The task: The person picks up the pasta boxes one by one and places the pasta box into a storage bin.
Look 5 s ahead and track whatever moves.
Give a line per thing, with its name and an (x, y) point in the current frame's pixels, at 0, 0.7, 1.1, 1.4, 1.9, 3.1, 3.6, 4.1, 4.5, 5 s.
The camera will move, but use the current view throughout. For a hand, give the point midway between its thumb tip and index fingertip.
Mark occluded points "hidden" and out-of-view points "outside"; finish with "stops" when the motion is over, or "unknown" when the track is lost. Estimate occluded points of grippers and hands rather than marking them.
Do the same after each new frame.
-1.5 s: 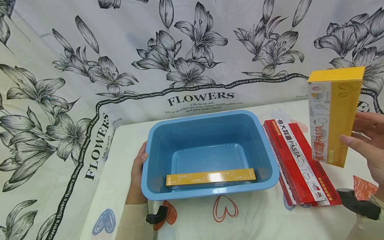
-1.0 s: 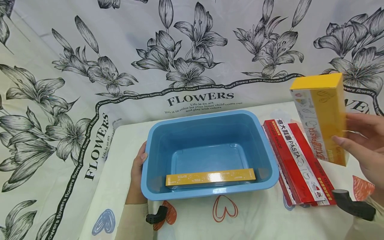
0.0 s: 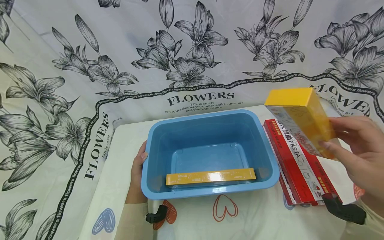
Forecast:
yellow pasta box: (301, 120) (290, 123) (285, 127) (283, 128) (279, 130) (237, 130) (219, 130) (208, 135) (198, 134) (192, 135)
right hand: (323, 127) (314, 131) (308, 134) (305, 135) (305, 136) (263, 131) (247, 130) (228, 134) (218, 133) (206, 133)

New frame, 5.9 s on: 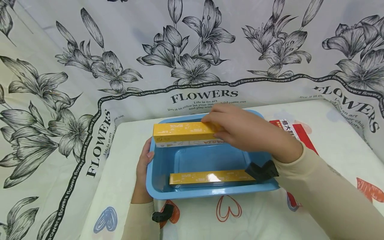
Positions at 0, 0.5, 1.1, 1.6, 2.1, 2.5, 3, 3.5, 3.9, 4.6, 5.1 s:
yellow pasta box: (196, 133) (197, 137) (200, 145) (202, 152) (204, 159) (205, 158) (207, 161) (208, 164) (209, 163) (212, 167) (214, 165)
right hand: (205, 130) (201, 136) (200, 143) (201, 148) (202, 154) (202, 154) (204, 157) (206, 161) (207, 161) (199, 159) (196, 153)

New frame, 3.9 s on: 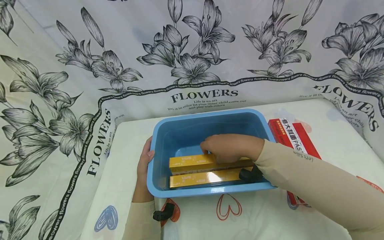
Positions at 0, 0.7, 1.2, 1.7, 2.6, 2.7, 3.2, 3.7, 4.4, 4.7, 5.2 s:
right hand: (207, 160) (200, 158) (197, 152) (194, 137) (204, 113) (205, 111) (216, 100) (238, 99) (272, 107) (284, 108) (303, 112)

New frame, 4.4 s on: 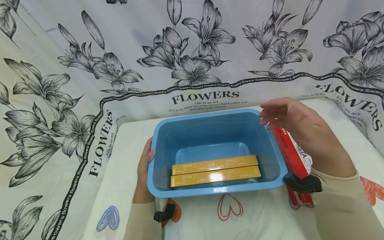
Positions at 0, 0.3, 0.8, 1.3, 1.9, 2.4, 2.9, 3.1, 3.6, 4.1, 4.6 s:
right hand: (271, 108) (284, 109) (303, 114) (314, 114) (329, 112) (334, 112) (334, 112) (335, 113) (328, 117) (326, 121) (324, 125)

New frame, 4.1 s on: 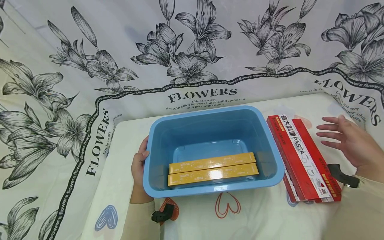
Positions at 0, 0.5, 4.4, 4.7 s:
red pasta box: (313, 159) (313, 159) hidden (319, 150)

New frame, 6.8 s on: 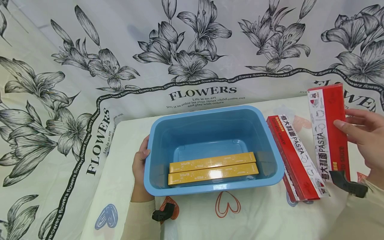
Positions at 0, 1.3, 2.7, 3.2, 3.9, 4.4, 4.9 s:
red pasta box: (331, 135) (330, 126) (317, 120) (308, 120) (298, 121) (296, 121) (292, 122)
right hand: (340, 111) (342, 107) (331, 109) (322, 111) (313, 116) (309, 119) (305, 122)

